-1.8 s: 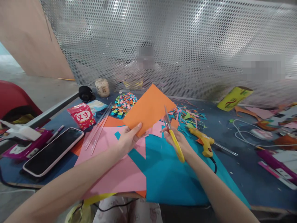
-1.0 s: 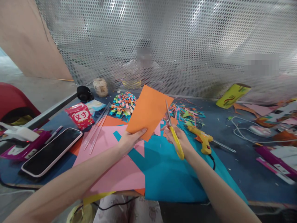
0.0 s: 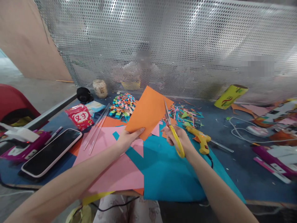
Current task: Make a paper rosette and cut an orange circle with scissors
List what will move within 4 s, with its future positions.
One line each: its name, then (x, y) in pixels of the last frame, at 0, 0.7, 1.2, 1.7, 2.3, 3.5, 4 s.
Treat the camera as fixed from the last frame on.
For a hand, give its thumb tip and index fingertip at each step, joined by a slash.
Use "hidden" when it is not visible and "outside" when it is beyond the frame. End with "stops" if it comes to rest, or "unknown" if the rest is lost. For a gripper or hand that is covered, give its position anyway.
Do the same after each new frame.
orange paper sheet: (148, 112) (147, 109) (148, 110) (147, 110) (147, 110) (143, 110) (140, 110)
left hand: (145, 128)/(143, 122) (142, 123)/(140, 124) (144, 126)/(142, 129) (142, 123)/(140, 126) (139, 121)/(137, 127) (130, 115)/(129, 118) (125, 111)/(125, 112)

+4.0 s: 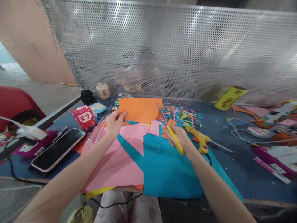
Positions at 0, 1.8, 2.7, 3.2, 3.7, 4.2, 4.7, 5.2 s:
yellow-handled scissors: (170, 130) (167, 134) (167, 134) (167, 133) (167, 133) (167, 133) (167, 133) (165, 135)
orange paper sheet: (141, 110) (136, 113) (135, 113) (136, 114) (135, 113) (133, 112) (131, 110) (131, 111)
left hand: (127, 112)/(127, 113) (121, 109)/(121, 110) (133, 117)/(129, 113) (133, 117)/(128, 116) (131, 115)/(128, 115) (130, 114)/(127, 114) (126, 111)/(124, 112) (127, 112)/(125, 113)
right hand: (160, 125)/(164, 134) (156, 132)/(164, 139) unknown

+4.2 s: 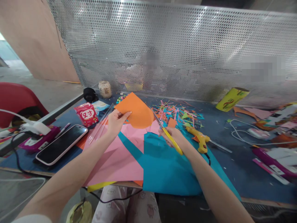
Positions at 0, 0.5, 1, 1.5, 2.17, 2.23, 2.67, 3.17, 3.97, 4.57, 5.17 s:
yellow-handled scissors: (167, 132) (167, 132) (166, 134) (167, 134) (167, 134) (167, 134) (167, 134) (166, 135) (165, 137) stops
orange paper sheet: (135, 110) (133, 108) (132, 109) (135, 111) (136, 112) (136, 112) (135, 112) (136, 115) stops

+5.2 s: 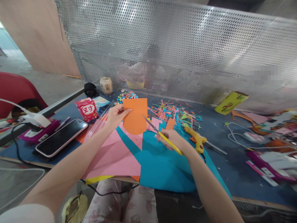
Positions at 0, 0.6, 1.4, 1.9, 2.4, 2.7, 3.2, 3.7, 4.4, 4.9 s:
orange paper sheet: (135, 115) (138, 119) (148, 108) (150, 104) (150, 106) (150, 106) (150, 108) (150, 111) (151, 111) (153, 110)
left hand: (133, 110)/(130, 110) (135, 113)/(134, 113) (143, 125)/(140, 116) (139, 114)/(132, 115) (140, 115)/(132, 116) (138, 114)/(133, 114) (136, 112)/(132, 112) (139, 115)/(131, 115) (141, 116)/(133, 116) (141, 117)/(135, 117)
right hand: (153, 135)/(160, 142) (154, 137)/(160, 143) (157, 129)/(158, 136) (155, 129)/(157, 135) (155, 128)/(157, 134) (155, 127)/(157, 135) (155, 129)/(158, 136) (155, 128)/(159, 135) (154, 129)/(157, 133) unknown

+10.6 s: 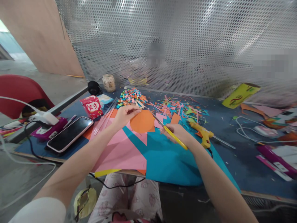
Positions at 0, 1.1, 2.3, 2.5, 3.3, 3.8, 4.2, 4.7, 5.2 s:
yellow-handled scissors: (168, 131) (168, 130) (169, 122) (169, 125) (171, 126) (178, 119) (173, 118) (184, 116) (169, 128)
orange paper sheet: (148, 124) (147, 124) (149, 124) (149, 124) (157, 136) (157, 125) (157, 124) (146, 111) (137, 102)
orange paper circle: (142, 121) (139, 122) hidden hidden (121, 128) stops
left hand: (141, 110)/(141, 112) (140, 111)/(141, 113) (147, 131)/(149, 119) (147, 131)/(150, 119) (153, 128)/(152, 125) (151, 119)/(145, 120) (152, 128)/(147, 127) (142, 113)/(138, 116) (135, 105)/(134, 105)
right hand: (158, 129)/(164, 135) (158, 130)/(165, 136) (159, 121)/(164, 124) (158, 123)/(164, 125) (160, 129)/(163, 125) (163, 122)/(170, 117) (164, 123)/(171, 118) (170, 116)/(175, 112) (159, 128)/(167, 132)

